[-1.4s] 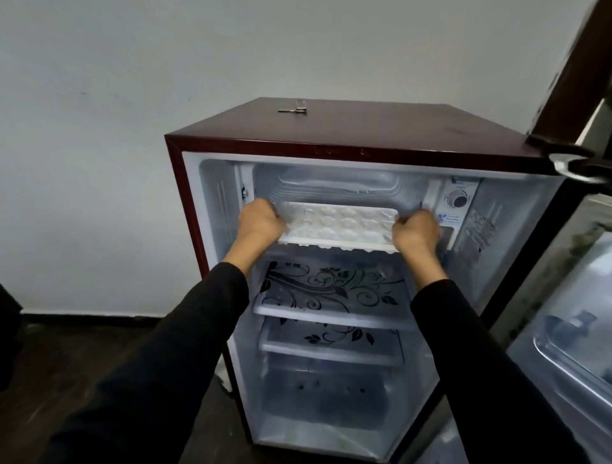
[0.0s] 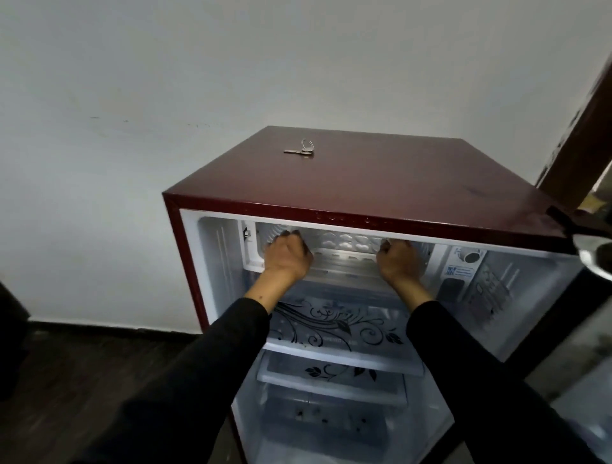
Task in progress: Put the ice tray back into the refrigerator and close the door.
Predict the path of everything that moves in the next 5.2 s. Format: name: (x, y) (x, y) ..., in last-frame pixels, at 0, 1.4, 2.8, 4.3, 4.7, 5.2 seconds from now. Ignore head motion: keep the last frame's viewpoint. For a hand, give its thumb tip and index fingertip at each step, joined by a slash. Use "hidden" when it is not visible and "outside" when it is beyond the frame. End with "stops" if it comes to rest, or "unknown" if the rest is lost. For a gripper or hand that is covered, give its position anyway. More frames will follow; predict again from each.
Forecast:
white ice tray: (344, 245) (328, 255) (328, 255) (328, 255) hidden hidden
maroon refrigerator door: (581, 397) (581, 397) outside (423, 434) (386, 397) (390, 372)
left hand: (303, 243)/(299, 245) outside unknown
right hand: (388, 243)/(386, 252) outside unknown

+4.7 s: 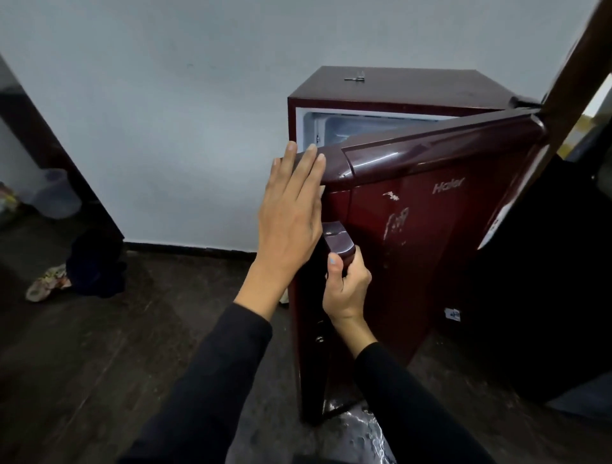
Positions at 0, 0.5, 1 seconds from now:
maroon refrigerator door: (406, 249) (372, 220) (374, 208)
left hand: (312, 183)/(314, 153) (293, 143)/(292, 123) (292, 128)/(292, 109)
right hand: (336, 247)/(330, 254) (288, 205)/(304, 211) (284, 188)/(300, 191)

